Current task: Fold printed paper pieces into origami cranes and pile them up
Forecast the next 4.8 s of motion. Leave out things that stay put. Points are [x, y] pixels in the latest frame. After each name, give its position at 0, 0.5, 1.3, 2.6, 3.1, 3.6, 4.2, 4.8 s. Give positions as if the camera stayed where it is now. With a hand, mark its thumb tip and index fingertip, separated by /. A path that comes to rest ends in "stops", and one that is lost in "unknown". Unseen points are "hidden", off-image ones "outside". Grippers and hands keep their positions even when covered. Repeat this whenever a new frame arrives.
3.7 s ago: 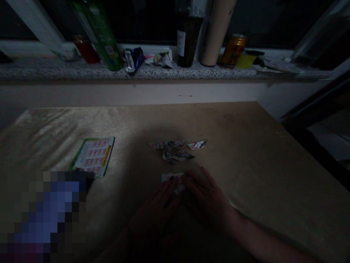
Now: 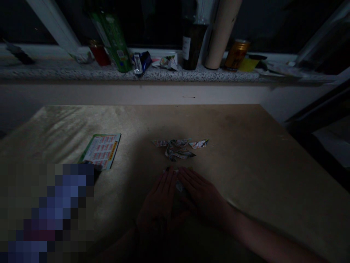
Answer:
left hand: [188, 209]/[177, 175] [185, 205]/[178, 175] [182, 202]/[180, 178] [175, 187]/[177, 186] [177, 181]/[176, 178] [178, 180]/[178, 182] [178, 182]/[178, 185] [180, 183]/[177, 189]
right hand: [183, 196]/[177, 175] [185, 195]/[177, 176] [186, 194]/[179, 178] [189, 182]/[190, 179] [190, 181]/[190, 188] [198, 173]/[194, 189] [194, 182]/[193, 197] [188, 190]/[195, 199]

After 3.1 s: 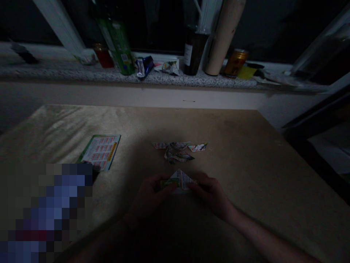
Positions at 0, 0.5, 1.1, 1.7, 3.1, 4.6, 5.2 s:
folded printed paper triangle: [179, 183] [178, 182] [179, 185] [179, 186] [183, 183] [181, 194] [182, 194]
left hand: [176, 184]/[175, 181] [177, 183]/[177, 185] [177, 185]/[177, 188] [179, 187]/[176, 192] [172, 181]/[176, 189] [168, 192]/[171, 191] [169, 192]/[172, 195]
right hand: [189, 184]/[189, 191] [197, 176]/[192, 192] [193, 185]/[192, 200] [186, 193]/[193, 203] [189, 187]/[196, 201] [190, 195]/[200, 207] [190, 193]/[201, 204]

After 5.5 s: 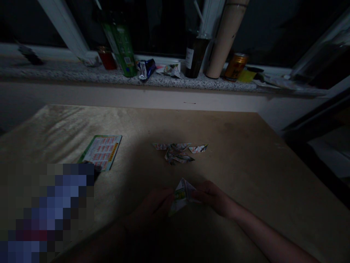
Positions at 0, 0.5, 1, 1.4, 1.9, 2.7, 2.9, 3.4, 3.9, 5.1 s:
folded printed paper triangle: [182, 194] [183, 195] [183, 194] [185, 193] [184, 196] [184, 193] [182, 193] [180, 188] [180, 187] [179, 184]
left hand: [175, 195]/[175, 205] [173, 197]/[171, 208] [173, 195]/[171, 205] [175, 195]/[176, 203] [177, 196]/[179, 208] [176, 192]/[180, 200] [177, 193]/[176, 208] [173, 187]/[178, 196] [173, 183]/[180, 186] [176, 201]/[180, 180]
right hand: [191, 193]/[204, 203] [193, 192]/[204, 203] [193, 192]/[204, 202] [192, 193]/[204, 203] [192, 197]/[205, 206] [190, 196]/[204, 204] [190, 196]/[203, 205] [193, 185]/[199, 199] [193, 188]/[189, 185] [193, 188]/[186, 186]

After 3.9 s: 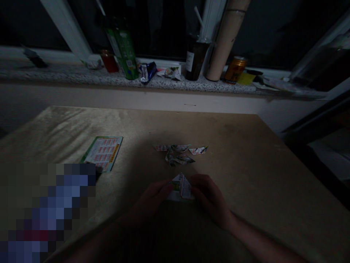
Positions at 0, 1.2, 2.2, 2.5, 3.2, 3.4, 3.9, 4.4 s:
folded printed paper triangle: [180, 188] [179, 185] [180, 186] [181, 186] [182, 188] [183, 189] [187, 189] [190, 186]
left hand: [173, 184]/[181, 187] [176, 202]/[181, 181] [176, 186]/[181, 197] [176, 186]/[181, 196] [183, 196]/[183, 207] [183, 197]/[182, 206] [183, 198]/[179, 211] [180, 195]/[179, 210]
right hand: [194, 189]/[189, 186] [194, 189]/[186, 187] [192, 188]/[192, 180] [184, 198]/[184, 198] [185, 197]/[184, 202] [185, 200]/[181, 205] [185, 199]/[185, 202] [187, 195]/[192, 201]

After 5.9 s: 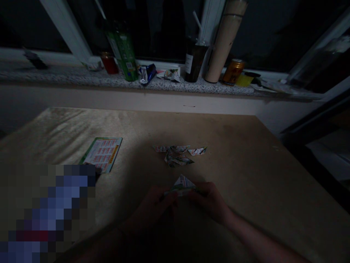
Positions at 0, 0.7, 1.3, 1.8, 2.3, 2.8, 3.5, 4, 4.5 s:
folded printed paper triangle: [182, 186] [179, 183] [181, 181] [183, 187] [186, 187] [188, 186] [180, 178] [179, 182] [173, 186]
left hand: [177, 193]/[177, 209] [175, 188]/[174, 204] [171, 184]/[176, 205] [179, 194]/[180, 210] [178, 194]/[180, 212] [177, 194]/[180, 209] [173, 184]/[175, 200] [170, 182]/[173, 190] [165, 182]/[173, 190]
right hand: [186, 195]/[189, 203] [191, 186]/[194, 200] [195, 183]/[193, 200] [186, 195]/[189, 208] [184, 198]/[186, 204] [186, 195]/[188, 201] [194, 181]/[193, 189] [194, 198]/[190, 193] [196, 204]/[188, 195]

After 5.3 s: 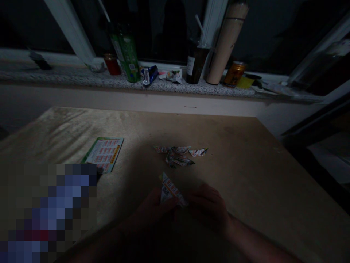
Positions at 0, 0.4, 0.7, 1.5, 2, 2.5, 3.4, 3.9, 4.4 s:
folded printed paper triangle: [171, 192] [171, 192] [171, 193] [168, 193] [167, 190] [166, 190] [171, 188] [178, 189] [173, 191]
left hand: [178, 198]/[175, 208] [178, 199]/[175, 210] [180, 200]/[175, 211] [180, 206]/[175, 203] [181, 204]/[175, 206] [180, 206]/[175, 204] [180, 197]/[176, 207] [179, 196]/[179, 201] [176, 188]/[178, 193]
right hand: [190, 210]/[185, 200] [185, 207]/[185, 210] [184, 202]/[186, 215] [184, 203]/[187, 213] [185, 204]/[190, 211] [185, 205]/[185, 211] [184, 206]/[181, 213] [181, 209]/[176, 213] [184, 201]/[188, 216]

